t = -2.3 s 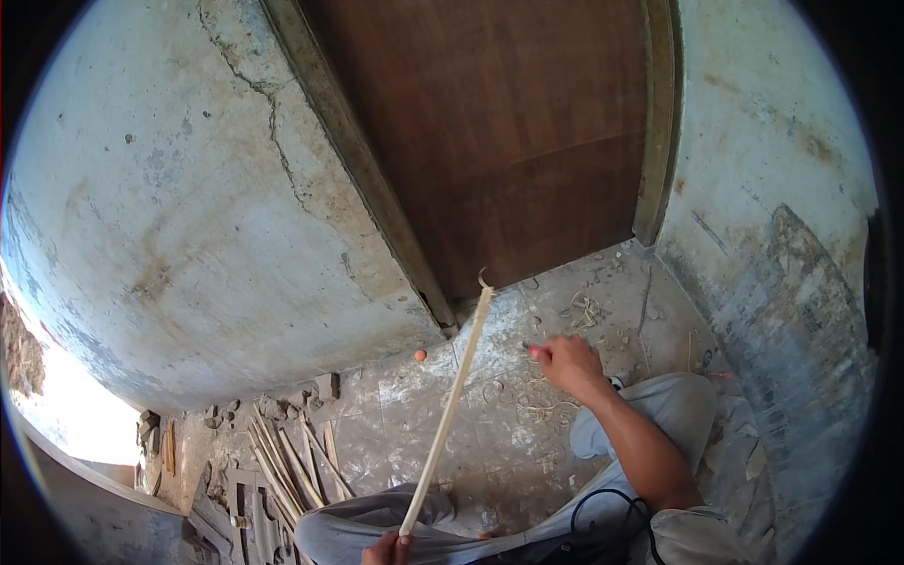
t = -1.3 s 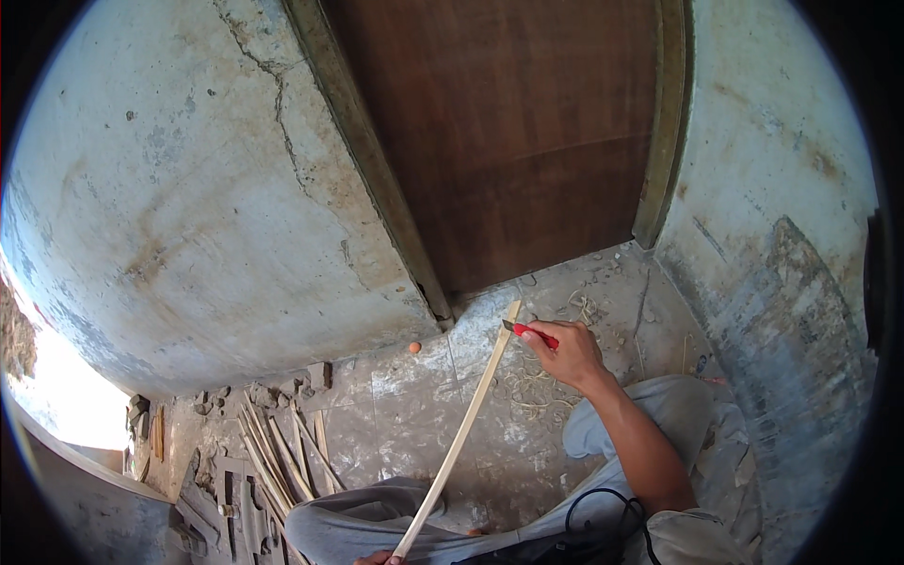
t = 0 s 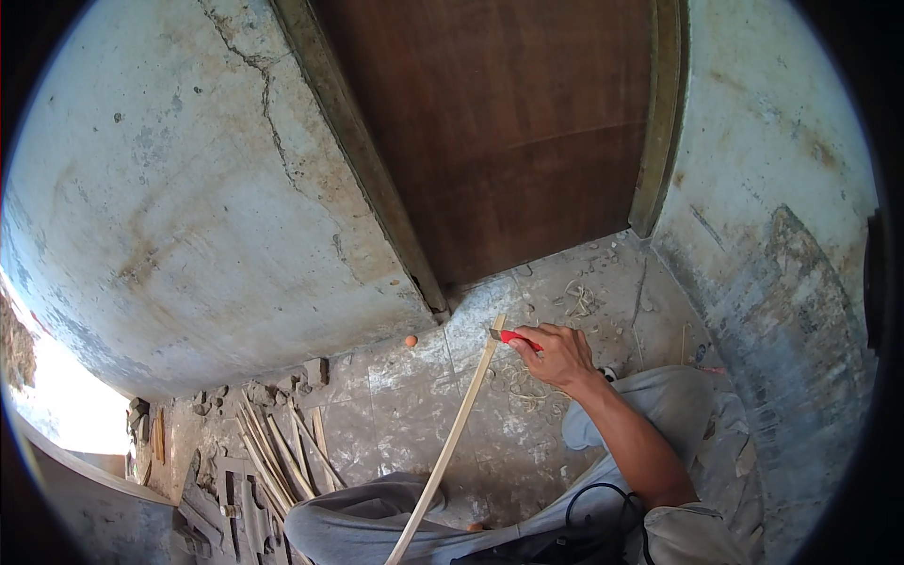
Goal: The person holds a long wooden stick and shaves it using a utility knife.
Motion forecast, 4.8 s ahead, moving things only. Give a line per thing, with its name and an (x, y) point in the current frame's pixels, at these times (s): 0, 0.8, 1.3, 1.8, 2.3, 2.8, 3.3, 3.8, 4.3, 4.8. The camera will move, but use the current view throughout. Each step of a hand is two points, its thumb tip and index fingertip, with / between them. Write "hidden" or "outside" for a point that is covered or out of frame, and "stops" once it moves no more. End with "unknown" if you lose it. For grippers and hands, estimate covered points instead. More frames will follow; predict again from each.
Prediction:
long wooden stick: (453, 438) (439, 445) (459, 434) (397, 448) (431, 445) (443, 449) (400, 458) (439, 448) (448, 448) (455, 454)
red utility knife: (516, 339) (507, 348) (515, 325) (545, 321) (503, 353) (503, 347) (558, 291) (500, 355) stops
right hand: (514, 342)/(518, 333) (510, 352)/(511, 340) (519, 331)/(522, 319) (546, 320)/(552, 312) (502, 358)/(506, 344) (504, 356)/(510, 342) (560, 301)/(564, 301) (500, 359)/(503, 350) (497, 365)/(502, 354) (501, 366)/(508, 357)

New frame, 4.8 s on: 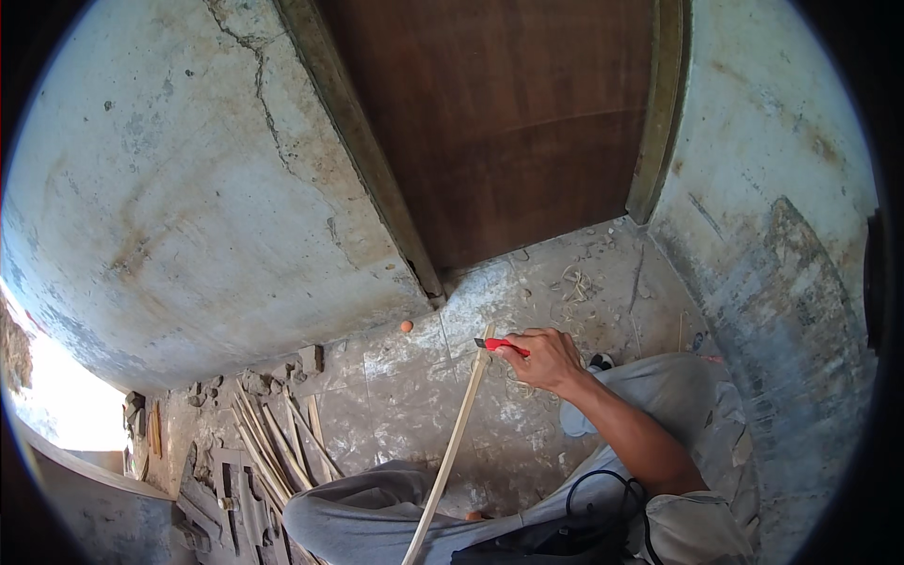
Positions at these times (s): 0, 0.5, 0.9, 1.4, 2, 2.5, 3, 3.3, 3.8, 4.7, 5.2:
long wooden stick: (455, 442) (452, 449) (453, 450) (419, 447) (441, 443) (449, 453) (425, 427) (428, 433) (420, 427) (447, 424) (478, 394)
red utility knife: (500, 345) (499, 350) (507, 338) (509, 326) (493, 354) (500, 342) (521, 311) (538, 324) stops
left hand: outside outside outside outside outside outside outside outside outside (363, 559)/(363, 552) (416, 542)/(427, 553)
right hand: (501, 352)/(508, 342) (500, 357)/(507, 346) (524, 337)/(532, 336) (509, 329)/(510, 319) (494, 362)/(496, 351) (514, 340)/(520, 334) (523, 311)/(513, 325) (532, 311)/(521, 325) (518, 325)/(516, 336) (512, 334)/(511, 338) (512, 333)/(505, 338)

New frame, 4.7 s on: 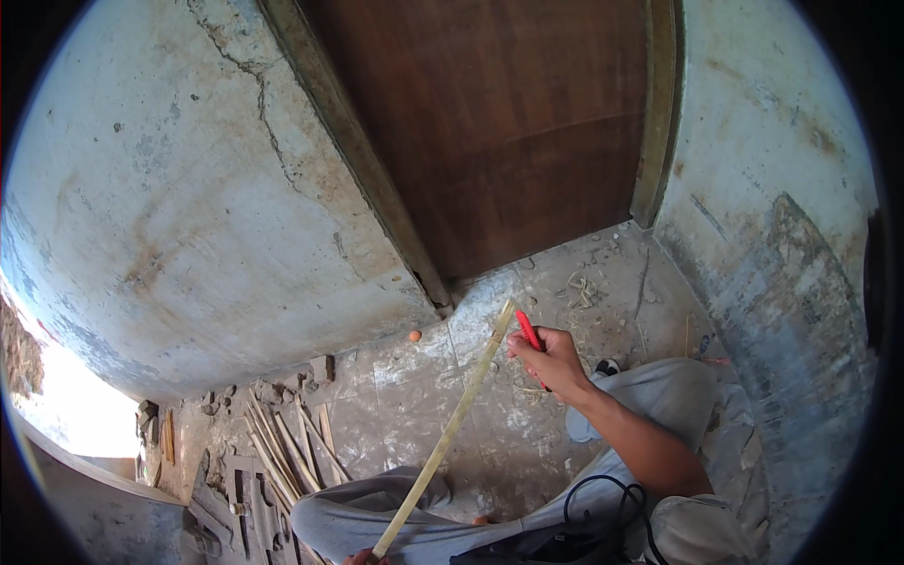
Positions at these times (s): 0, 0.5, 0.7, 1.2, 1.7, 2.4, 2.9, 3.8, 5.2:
long wooden stick: (452, 429) (477, 399) (490, 393) (480, 354) (458, 377) (458, 390) (453, 392) (459, 388) (460, 382)
red utility knife: (530, 336) (533, 337) (543, 332) (542, 303) (479, 391) (471, 410) (467, 409) (476, 377) (475, 403)
left hand: (368, 559)/(369, 552) (418, 542)/(429, 554) (432, 523)/(440, 539) (449, 430)/(466, 443) (444, 423)/(460, 434) (446, 425)/(459, 438) (447, 425)/(458, 439) (453, 429)/(463, 446) (448, 431)/(462, 446)
right hand: (511, 341)/(510, 345) (510, 340)/(505, 345) (517, 330)/(515, 330) (536, 309)/(526, 314) (482, 401)/(485, 383) (471, 418)/(474, 404) (469, 417)/(476, 404) (479, 385)/(488, 372) (475, 412)/(481, 397)

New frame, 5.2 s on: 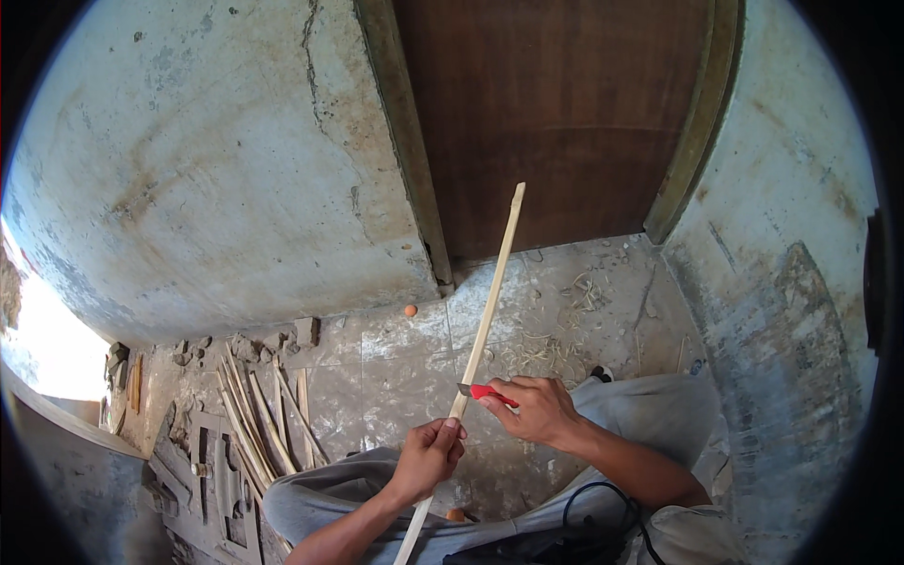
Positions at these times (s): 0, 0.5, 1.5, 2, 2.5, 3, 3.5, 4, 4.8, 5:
long wooden stick: (472, 369) (470, 373) (477, 376) (488, 382) (517, 386) (468, 369) (476, 372) (468, 373) stops
red utility knife: (486, 393) (492, 374) (512, 338) (535, 317) (613, 274) (484, 388) (492, 377) (482, 390) (480, 381) (483, 375)
left hand: (453, 420)/(464, 438) (454, 424)/(464, 442) (456, 434)/(463, 452) (462, 442)/(468, 460) (466, 455)/(469, 470) (451, 428)/(458, 440) (458, 432)/(463, 440) stops
right hand: (486, 403)/(492, 388) (493, 382)/(500, 367) (510, 345)/(518, 334) (532, 320)/(537, 320) (607, 276)/(614, 275) (483, 397)/(487, 386) (490, 388)/(497, 381) (482, 399)/(491, 389) (482, 391)/(491, 381) (483, 388)/(493, 376)

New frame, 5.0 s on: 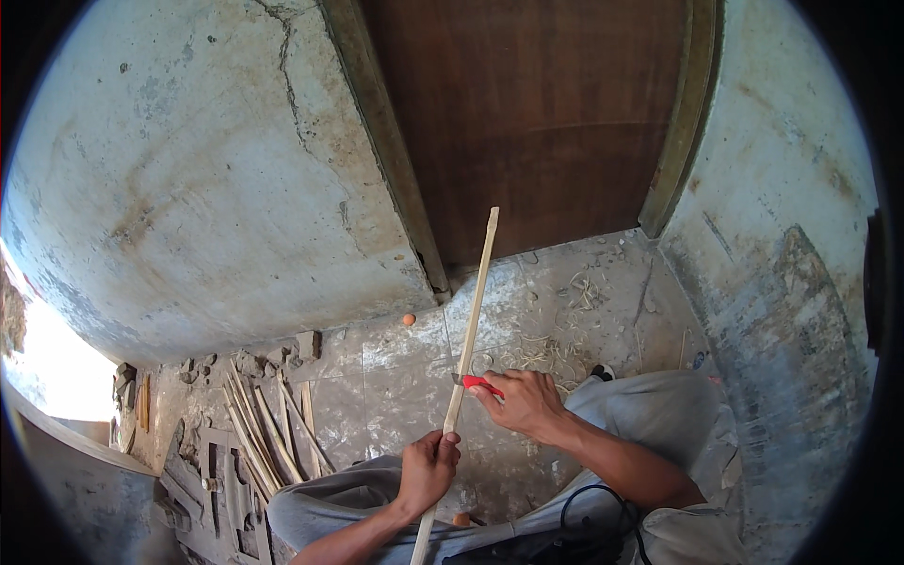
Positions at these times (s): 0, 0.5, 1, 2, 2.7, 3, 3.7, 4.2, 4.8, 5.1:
long wooden stick: (460, 383) (515, 395) (467, 370) (471, 376) (475, 381) (487, 384) (459, 375) (464, 375) (462, 376) (471, 376)
red utility knife: (476, 381) (551, 308) (491, 382) (495, 369) (502, 351) (526, 323) (499, 366) (484, 396) (481, 388) (495, 371)
left hand: (454, 434)/(458, 446) (478, 469)/(480, 478) (452, 439)/(465, 447) (454, 444)/(466, 456) (454, 450)/(466, 463) (462, 458)/(473, 472) (446, 441)/(465, 450) (444, 439)/(461, 450) (445, 438)/(460, 452) (453, 445)/(466, 459)
right hand: (476, 394)/(487, 382) (547, 313)/(552, 317) (491, 387)/(495, 374) (494, 378)/(501, 368) (502, 359)/(511, 351) (526, 325)/(532, 324) (502, 366)/(504, 358) (483, 407)/(491, 394) (483, 398)/(492, 383) (499, 375)/(507, 365)

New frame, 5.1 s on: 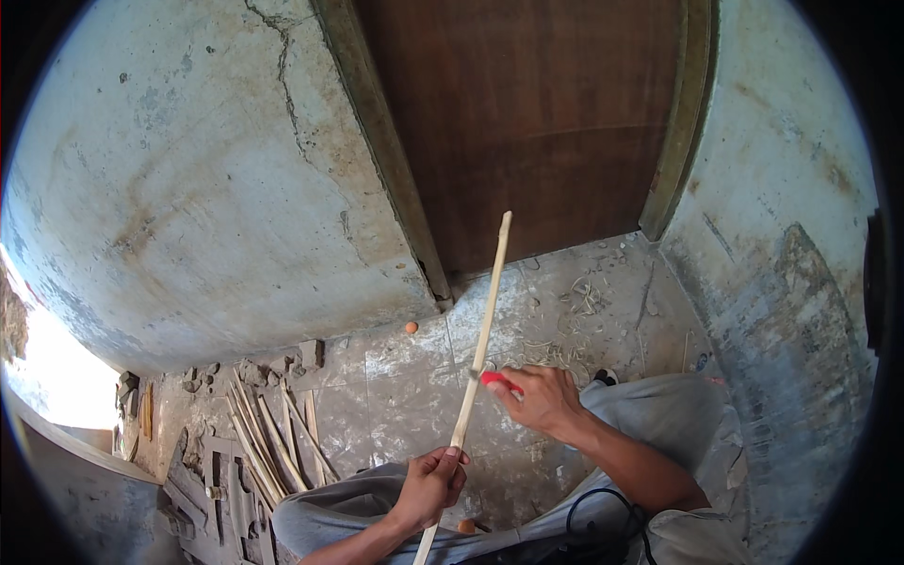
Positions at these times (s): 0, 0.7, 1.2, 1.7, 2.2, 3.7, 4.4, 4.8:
long wooden stick: (472, 384) (504, 394) (515, 394) (507, 384) (458, 387) (488, 388) (491, 390) (495, 389)
red utility knife: (496, 379) (551, 313) (580, 293) (602, 281) (496, 392) (521, 350) (530, 334) (539, 321)
left hand: (455, 453)/(468, 466) (469, 466)/(481, 480) (470, 465)/(482, 481) (467, 463)/(479, 476) (447, 445)/(463, 453) (462, 460)/(476, 473) stops
right hand: (500, 382)/(508, 372) (552, 321)/(560, 318) (578, 297)/(587, 299) (596, 283)/(601, 281) (495, 396)/(494, 385) (520, 355)/(527, 348) (528, 339)/(535, 337) (538, 323)/(547, 324)

